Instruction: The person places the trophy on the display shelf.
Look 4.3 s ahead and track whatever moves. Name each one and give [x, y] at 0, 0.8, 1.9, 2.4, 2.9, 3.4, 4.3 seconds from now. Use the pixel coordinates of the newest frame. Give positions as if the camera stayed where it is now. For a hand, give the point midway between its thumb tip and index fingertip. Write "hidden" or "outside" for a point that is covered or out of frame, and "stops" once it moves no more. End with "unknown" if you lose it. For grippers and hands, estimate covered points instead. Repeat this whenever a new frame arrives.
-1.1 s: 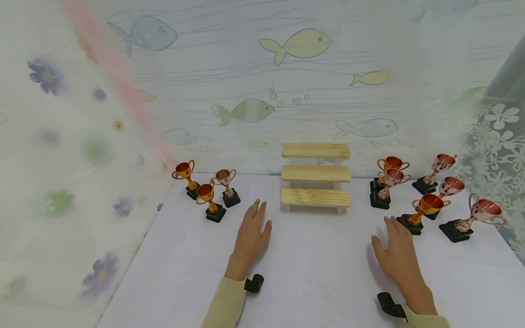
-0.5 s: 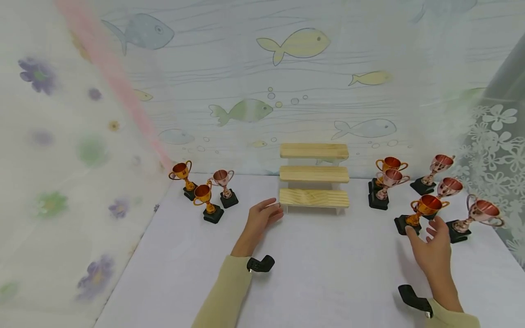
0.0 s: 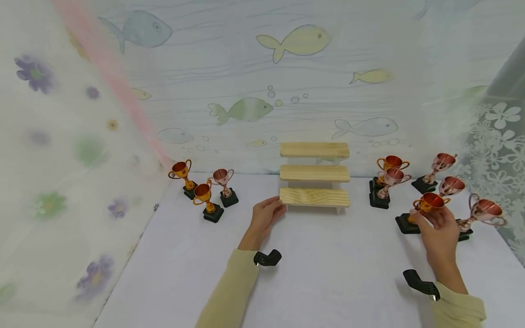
gold trophy with black base: [420, 212] [416, 214] [347, 177] [319, 135] [309, 129] [305, 128] [294, 128]
right hand: [420, 204] [417, 204] [345, 169] [316, 129] [307, 122] [303, 121] [291, 121]

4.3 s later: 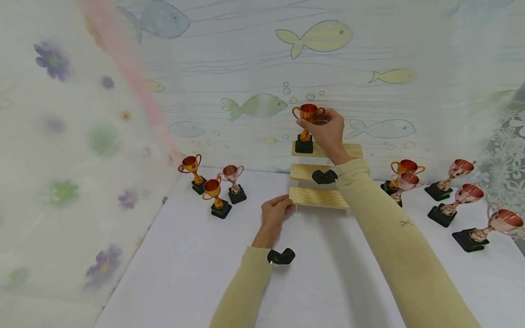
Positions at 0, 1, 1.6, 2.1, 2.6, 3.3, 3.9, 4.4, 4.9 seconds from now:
rose-pink trophy with black base: [402, 189] [402, 189] [402, 189] [402, 189] [402, 189] [400, 191] [400, 193] [398, 186] [378, 169]
right hand: [305, 119] [315, 125] [377, 140] [421, 164] [417, 177] [402, 180] [401, 184] [397, 180] [376, 162]

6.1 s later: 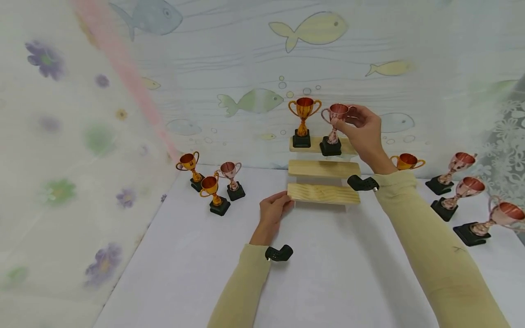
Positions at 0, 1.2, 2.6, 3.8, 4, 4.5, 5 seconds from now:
right hand: [334, 114] [327, 110] [393, 129] [404, 159] [401, 161] [399, 164] [403, 154]

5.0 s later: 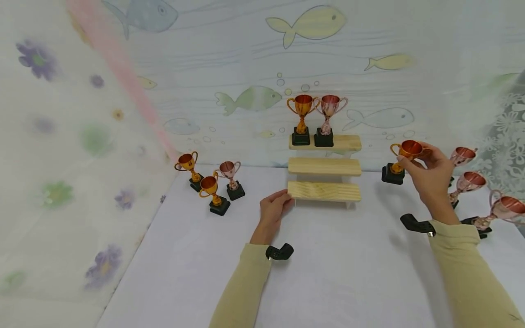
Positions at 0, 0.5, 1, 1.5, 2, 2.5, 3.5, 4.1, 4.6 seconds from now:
gold trophy with black base: [402, 161] [384, 140] [370, 131] [356, 125] [353, 123] stops
right hand: [403, 150] [385, 128] [371, 119] [357, 112] [353, 110] [351, 110] [371, 125] [511, 153] [524, 198]

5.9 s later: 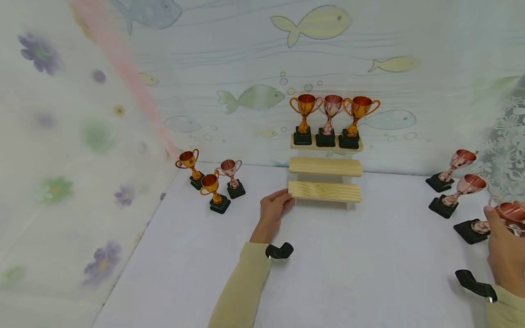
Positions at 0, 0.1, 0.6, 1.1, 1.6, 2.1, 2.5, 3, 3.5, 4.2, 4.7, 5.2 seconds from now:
rose-pink trophy with black base: [492, 222] [494, 223] [486, 225] [443, 215] [395, 199] [359, 185] [335, 167] [312, 152] [307, 148] [303, 147] stops
right hand: [511, 208] [513, 212] [504, 213] [447, 202] [398, 190] [360, 174] [336, 156] [312, 137] [304, 134] [301, 132] [300, 141] [327, 160]

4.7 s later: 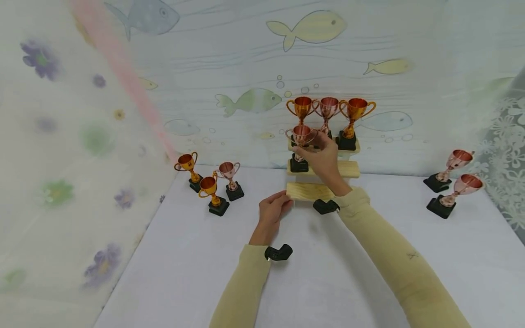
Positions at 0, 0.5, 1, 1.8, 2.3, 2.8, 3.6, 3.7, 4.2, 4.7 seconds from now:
rose-pink trophy with black base: [454, 195] [454, 195] [454, 195] [454, 195] [454, 195] [450, 194] [433, 198] [427, 197] [390, 195] [362, 179]
right hand: [297, 143] [324, 162] [406, 162] [499, 180] [468, 187] [451, 180] [437, 183] [430, 183] [395, 180] [367, 165]

